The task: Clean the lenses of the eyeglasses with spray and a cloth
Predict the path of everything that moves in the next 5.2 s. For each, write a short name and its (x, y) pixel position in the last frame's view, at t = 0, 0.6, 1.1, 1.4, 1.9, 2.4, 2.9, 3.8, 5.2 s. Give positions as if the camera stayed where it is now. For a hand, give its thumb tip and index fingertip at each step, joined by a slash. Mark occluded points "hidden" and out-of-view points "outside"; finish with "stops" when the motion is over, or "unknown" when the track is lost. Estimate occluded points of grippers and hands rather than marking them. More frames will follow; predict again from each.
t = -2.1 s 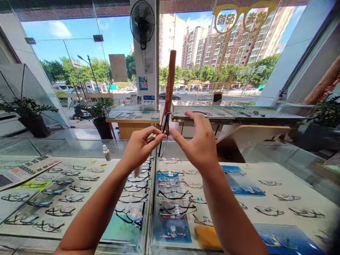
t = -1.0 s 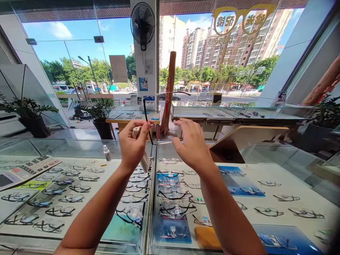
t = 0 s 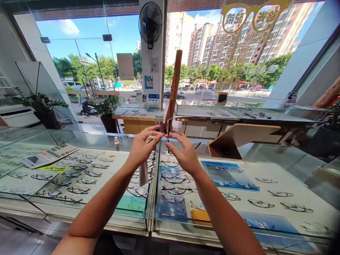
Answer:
black half-rim eyeglasses: (168, 135) (181, 140) (181, 140) (181, 140) (182, 140) (166, 125) (163, 131) (172, 122) (177, 120)
beige cleaning cloth: (144, 167) (104, 179) (105, 176) (106, 173) (108, 166) (108, 166) (108, 166) (108, 166) hidden
small white spray bottle: (117, 144) (117, 144) (116, 142) (124, 139) (145, 121) (140, 123) (151, 124) hidden (121, 141)
left hand: (163, 134)/(163, 138) (116, 148)/(112, 149) (123, 142)/(119, 141) (130, 138)/(127, 137) (135, 106)/(148, 130) (145, 110)/(149, 135) (155, 117)/(151, 136) unknown
right hand: (166, 143)/(165, 138) (177, 144)/(175, 142) (179, 143)/(177, 144) (179, 143)/(177, 144) (180, 143)/(179, 146) (163, 128)/(162, 133) (160, 131)/(161, 137) (170, 121)/(168, 126) (176, 118)/(174, 123)

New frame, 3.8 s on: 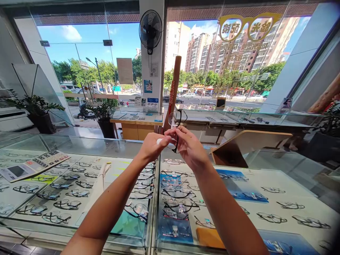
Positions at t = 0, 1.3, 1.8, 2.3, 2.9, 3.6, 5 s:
black half-rim eyeglasses: (176, 129) (183, 128) (182, 127) (184, 127) (188, 126) (179, 129) (180, 129)
beige cleaning cloth: (103, 178) hidden hidden (106, 184) (160, 172) (163, 157) (161, 155)
right hand: (174, 128)/(172, 133) (180, 125)/(179, 130) (181, 125)/(179, 130) (182, 125)/(180, 130) (186, 125)/(184, 131) (178, 130)/(176, 134) (175, 129)/(172, 132)

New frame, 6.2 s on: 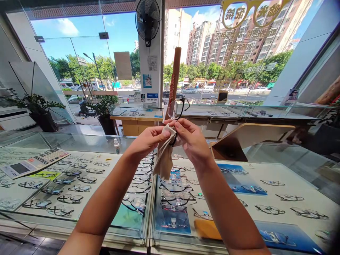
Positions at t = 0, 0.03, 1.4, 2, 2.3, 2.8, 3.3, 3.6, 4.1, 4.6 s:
black half-rim eyeglasses: (176, 121) (176, 121) (176, 120) (174, 120) (176, 120) (175, 122) (176, 121) (175, 122) (178, 120) (167, 132)
beige cleaning cloth: (165, 153) (165, 153) (163, 149) (162, 147) (162, 151) (163, 148) (163, 149) (163, 146) (160, 139) (155, 139)
left hand: (172, 133)/(176, 138) (172, 133)/(176, 138) (178, 136)/(180, 127) (170, 124)/(171, 129) (173, 127)/(177, 130) (174, 128)/(175, 126) (176, 136)/(179, 128) (172, 127)/(175, 125) (161, 117)/(162, 130) (159, 117)/(163, 127)
right hand: (174, 122)/(171, 126) (174, 122)/(171, 127) (175, 122)/(173, 126) (171, 123)/(162, 122) (175, 120)/(168, 121) (173, 124)/(176, 128) (176, 121)/(175, 125) (173, 123)/(174, 126) (177, 122)/(175, 123) (165, 134)/(166, 138)

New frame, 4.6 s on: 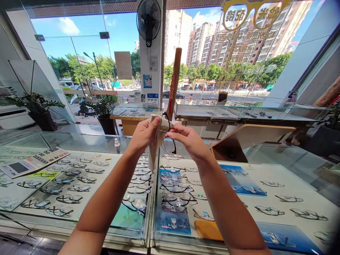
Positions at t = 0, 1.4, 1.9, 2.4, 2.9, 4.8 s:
black half-rim eyeglasses: (168, 132) (171, 132) (170, 134) (169, 131) (170, 131) (165, 112)
left hand: (161, 117)/(164, 128) (163, 121)/(165, 127) (164, 120)/(166, 127) (169, 127)/(165, 125) (172, 126)/(166, 128) unknown
right hand: (166, 134)/(168, 138) (169, 133)/(171, 139) (167, 137)/(170, 143) (167, 134)/(169, 140) (167, 136)/(168, 140) (177, 127)/(191, 108)

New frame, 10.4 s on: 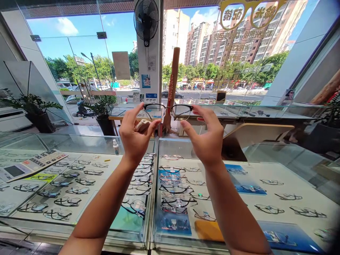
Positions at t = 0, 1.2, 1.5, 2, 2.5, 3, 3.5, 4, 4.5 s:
beige cleaning cloth: (142, 127) (143, 129) (143, 128) (144, 127) (144, 128) (144, 127) (145, 138) (144, 134) (145, 131)
right hand: (184, 121)/(188, 105) (181, 123)/(189, 104) (182, 123)/(190, 104) (182, 123)/(192, 104) (180, 124)/(187, 109) (191, 122)/(193, 109) (194, 119)/(191, 111) (193, 114)/(190, 119) (198, 117)/(199, 120)

